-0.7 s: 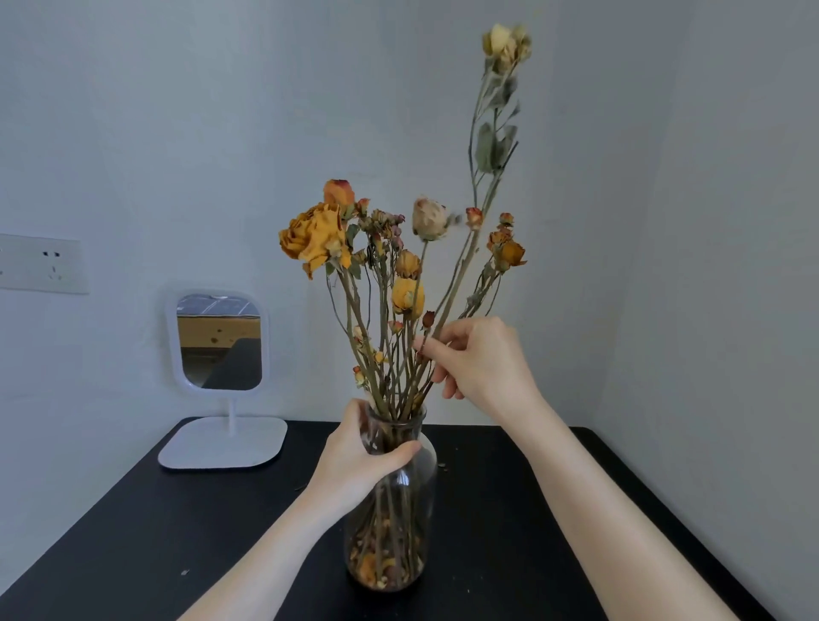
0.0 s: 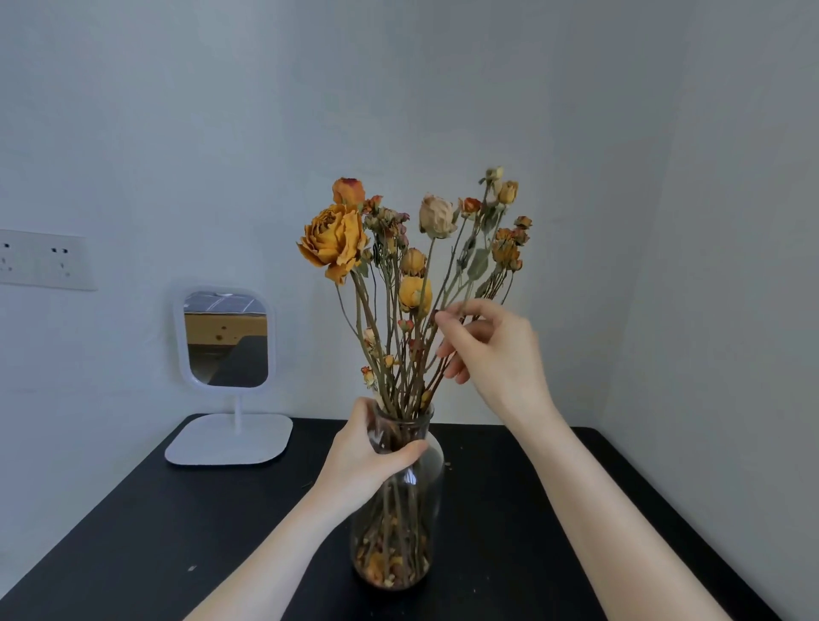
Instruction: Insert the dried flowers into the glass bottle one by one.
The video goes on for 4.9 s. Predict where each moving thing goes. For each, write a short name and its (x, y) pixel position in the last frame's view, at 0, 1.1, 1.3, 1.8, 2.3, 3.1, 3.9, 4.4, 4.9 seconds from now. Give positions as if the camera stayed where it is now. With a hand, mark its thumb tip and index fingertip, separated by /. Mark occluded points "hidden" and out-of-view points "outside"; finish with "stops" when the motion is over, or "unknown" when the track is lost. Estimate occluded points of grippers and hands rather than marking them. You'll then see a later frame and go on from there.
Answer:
leafy cream dried flower sprig: (473, 262) (408, 288) stops
short-stemmed yellow-orange dried rose: hidden (621, 533) (620, 533) (602, 508) (565, 426) (584, 281) (463, 288) (462, 350) (443, 368)
left hand: (430, 440)/(397, 407) (426, 447)/(394, 406) (425, 446)/(395, 409) (422, 446)/(395, 412) (407, 445)/(403, 424) (426, 443)/(397, 406) stops
right hand: (439, 313)/(441, 309) (634, 557)/(661, 542) (641, 570)/(665, 564) (624, 537)/(629, 544) (553, 442)/(550, 436) (510, 346)/(499, 344) (424, 353)/(422, 353) (407, 390)/(406, 382) (403, 390)/(408, 385)

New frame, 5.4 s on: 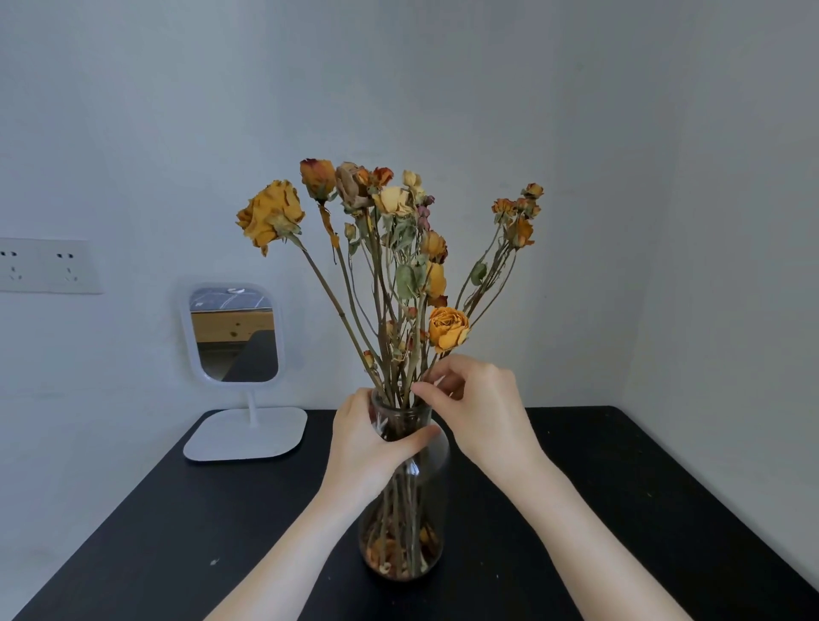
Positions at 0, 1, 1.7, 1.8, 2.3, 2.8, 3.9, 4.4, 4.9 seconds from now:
clear glass bottle: (402, 497) (401, 506) (399, 515) (399, 515) (399, 515) (399, 515) (399, 507) (414, 419) (421, 393)
leafy cream dried flower sprig: (407, 274) (407, 274) (325, 273) (327, 270) (320, 282) (328, 276) (326, 280) (361, 219) (388, 240)
short-stemmed yellow-orange dried rose: (438, 353) (416, 365) (384, 372) (389, 369) (384, 372) (386, 368) (385, 369) (405, 301) (418, 305)
bunch of dried roses: (395, 275) (395, 275) (419, 282) (422, 274) (419, 278) (415, 276) (419, 276) (434, 220) (438, 246)
left hand: (440, 430)/(408, 398) (432, 440)/(404, 397) (399, 419)/(399, 394) (397, 404)/(405, 391) (407, 421)/(405, 404) (411, 435)/(399, 402) (432, 559)/(387, 437) (437, 449)/(396, 384) (441, 415)/(400, 371)
right hand: (412, 380)/(419, 377) (448, 398)/(458, 384) (403, 416)/(409, 396) (405, 409)/(403, 391) (401, 429)/(401, 395) (408, 432)/(408, 386) (396, 461)/(402, 427) (409, 369)/(414, 352) (418, 356)/(421, 340)

